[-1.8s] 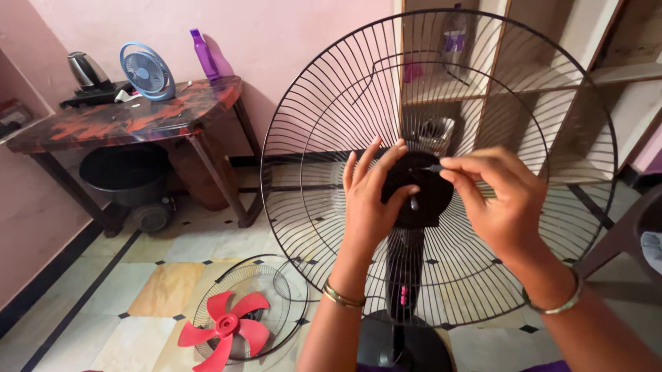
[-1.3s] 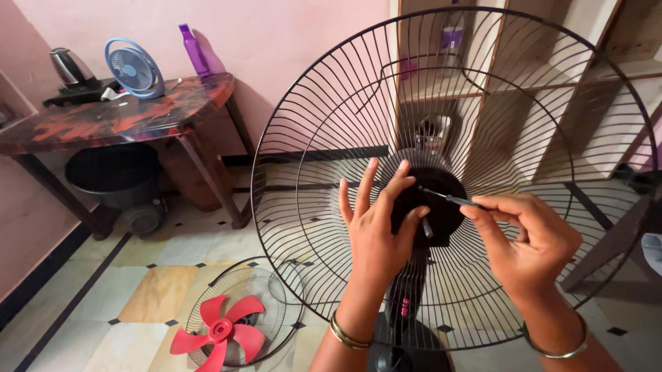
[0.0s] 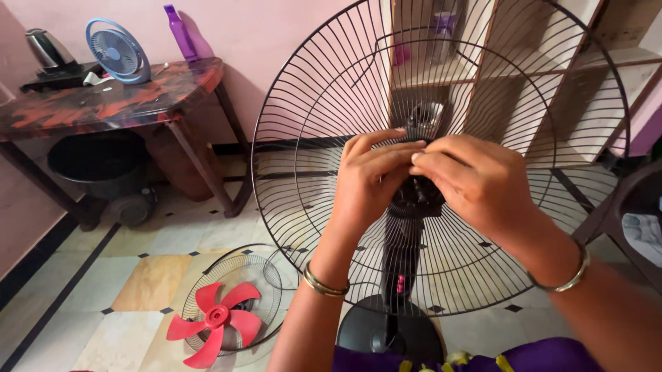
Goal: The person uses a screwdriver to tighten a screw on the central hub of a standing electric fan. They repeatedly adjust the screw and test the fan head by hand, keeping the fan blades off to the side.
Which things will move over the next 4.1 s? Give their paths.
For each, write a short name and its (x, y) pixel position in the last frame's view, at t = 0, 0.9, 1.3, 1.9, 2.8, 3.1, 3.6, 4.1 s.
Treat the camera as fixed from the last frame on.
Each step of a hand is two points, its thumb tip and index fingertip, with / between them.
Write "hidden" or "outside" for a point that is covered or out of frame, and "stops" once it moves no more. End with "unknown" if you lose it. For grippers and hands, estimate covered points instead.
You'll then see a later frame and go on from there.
left hand: (415, 169)/(419, 151) (418, 168)/(413, 154) (417, 170)/(419, 154) (412, 162)/(409, 147) (404, 184)/(399, 164) stops
right hand: (416, 169)/(422, 158) (419, 170)/(427, 159) (434, 176)/(422, 172) (421, 166)/(422, 146) (431, 165)/(438, 153) stops

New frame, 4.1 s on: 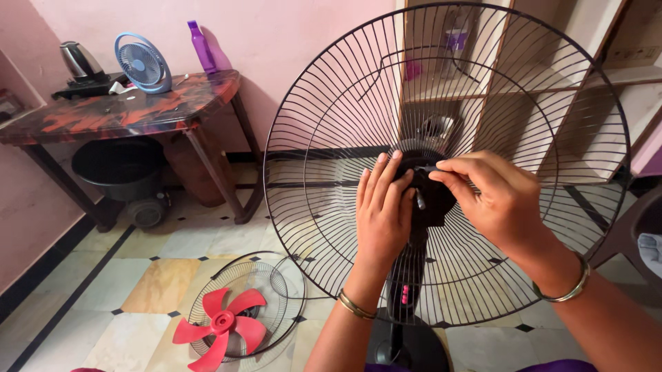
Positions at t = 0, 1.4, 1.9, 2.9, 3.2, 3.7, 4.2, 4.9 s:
left hand: (411, 188)/(410, 171) (408, 190)/(408, 167) (409, 189)/(409, 168) (423, 175)/(420, 164) (423, 168)/(416, 159) (414, 175)/(413, 157) (424, 171)/(414, 159) (416, 166)/(417, 152)
right hand: (435, 171)/(448, 163) (439, 177)/(451, 168) (438, 177)/(451, 167) (431, 167)/(433, 160) (422, 169)/(436, 161) (427, 172)/(419, 167) (425, 174)/(439, 156) (425, 163)/(429, 154)

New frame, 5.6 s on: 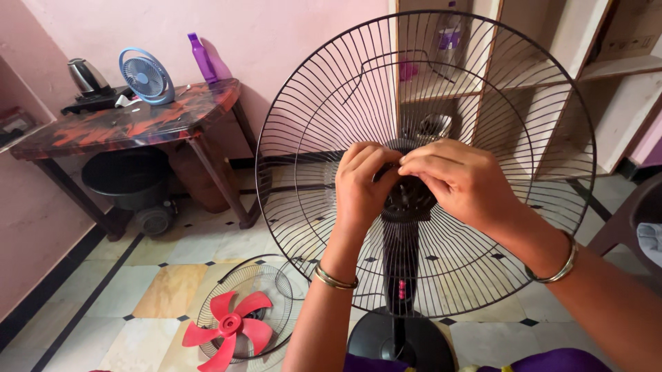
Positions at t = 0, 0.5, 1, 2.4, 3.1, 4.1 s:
black wire rear fan grille: (409, 179) (409, 183) (414, 191) (413, 182) stops
small black screwdriver: hidden (423, 161) (450, 179) (427, 175) (415, 178) (441, 162)
left hand: (401, 170)/(395, 157) (416, 223)/(396, 185) (420, 214)/(418, 211) (411, 200)/(406, 196) (418, 197)/(405, 196) (422, 195)/(405, 195)
right hand: (413, 171)/(408, 167) (437, 157)/(438, 153) (462, 188)/(470, 178) (434, 179)/(437, 169) (421, 184)/(427, 179) (449, 151)/(465, 176)

